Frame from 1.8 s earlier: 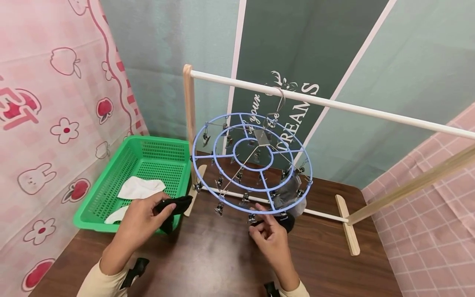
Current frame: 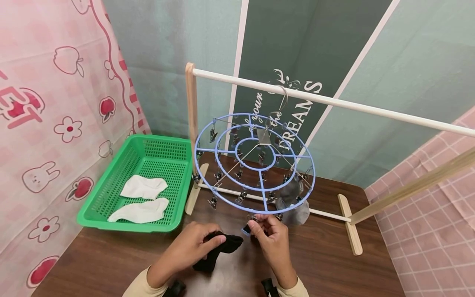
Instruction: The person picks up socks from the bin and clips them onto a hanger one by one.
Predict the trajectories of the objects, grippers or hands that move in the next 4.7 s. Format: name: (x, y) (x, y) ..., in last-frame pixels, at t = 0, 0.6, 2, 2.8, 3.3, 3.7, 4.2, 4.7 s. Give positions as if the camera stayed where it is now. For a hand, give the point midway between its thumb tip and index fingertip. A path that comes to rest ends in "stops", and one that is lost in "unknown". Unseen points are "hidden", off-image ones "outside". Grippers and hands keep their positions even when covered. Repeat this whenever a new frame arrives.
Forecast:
black sock: (218, 247) (229, 248) (245, 248) (239, 252) (238, 252) (237, 250) (256, 232) (256, 232)
left hand: (228, 244) (237, 245) (250, 243) (248, 243) (250, 248) (242, 246) (205, 226) (173, 207)
right hand: (257, 224) (263, 227) (265, 227) (261, 229) (262, 224) (266, 223) (275, 220) (282, 219)

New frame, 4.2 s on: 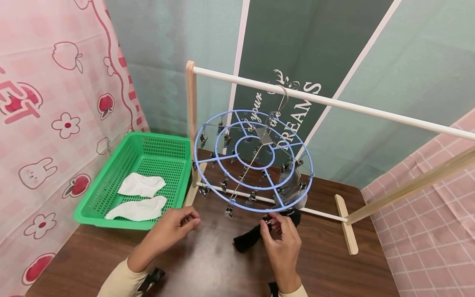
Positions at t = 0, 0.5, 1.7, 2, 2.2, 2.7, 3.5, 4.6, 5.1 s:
white sock: (140, 186) (140, 186) (140, 186) (140, 186) (140, 186) (140, 186) (140, 186) hidden (155, 180)
left hand: (203, 225) (171, 205) (160, 201) (159, 201) (160, 198) (162, 188) (161, 175) unknown
right hand: (273, 220) (279, 219) (290, 214) (294, 212) (295, 211) (298, 211) (298, 210) (299, 210) (304, 205)

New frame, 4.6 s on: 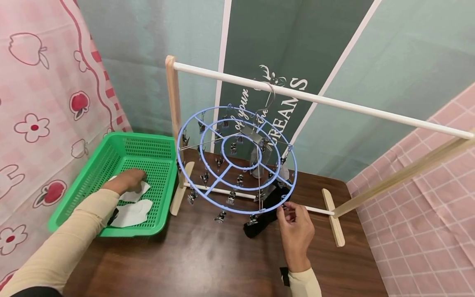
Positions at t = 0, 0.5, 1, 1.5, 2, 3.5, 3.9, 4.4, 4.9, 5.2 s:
white sock: hidden (131, 190) (125, 187) (126, 188) (127, 197) hidden hidden hidden outside (202, 289)
right hand: (288, 208) (294, 203) (296, 202) (296, 201) (296, 204) (272, 223) (274, 223) (275, 227) stops

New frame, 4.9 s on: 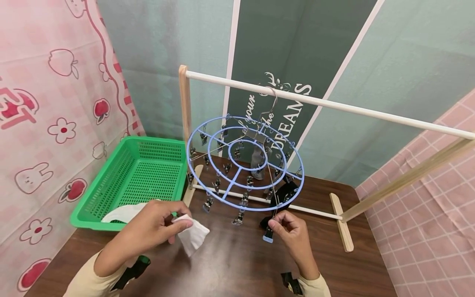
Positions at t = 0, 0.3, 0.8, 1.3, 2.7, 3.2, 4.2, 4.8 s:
white sock: (191, 235) (203, 240) (216, 247) (230, 250) (258, 240) (261, 239) (258, 235) (263, 235)
left hand: (195, 227) (205, 233) (221, 241) (234, 246) (266, 235) (268, 233) (269, 230) (269, 234)

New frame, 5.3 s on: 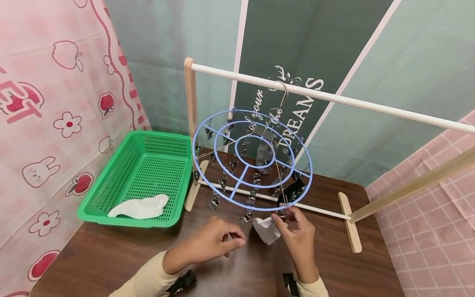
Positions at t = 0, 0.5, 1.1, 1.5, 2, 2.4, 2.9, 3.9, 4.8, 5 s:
white sock: (267, 230) (279, 226) stops
white sock: (140, 208) (140, 208) (140, 208) (140, 208) (140, 208) (140, 208) (155, 206) (158, 204) (149, 200) (149, 198)
left hand: (250, 247) (214, 220) (177, 186) (173, 177) unknown
right hand: (283, 214) (297, 211) (284, 220) (268, 222) (255, 224) (255, 223) (258, 223) (265, 224) stops

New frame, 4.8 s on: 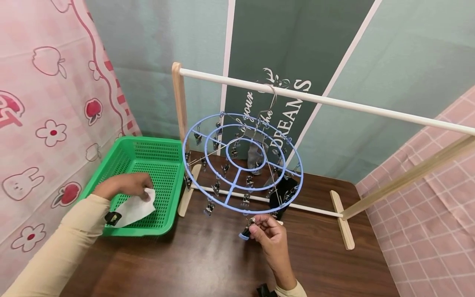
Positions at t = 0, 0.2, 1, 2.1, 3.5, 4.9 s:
white sock: (137, 209) (136, 207) (138, 205) (156, 223) (222, 256) (231, 254)
left hand: (146, 195) (143, 197) (150, 192) (168, 211) (229, 245) (245, 235)

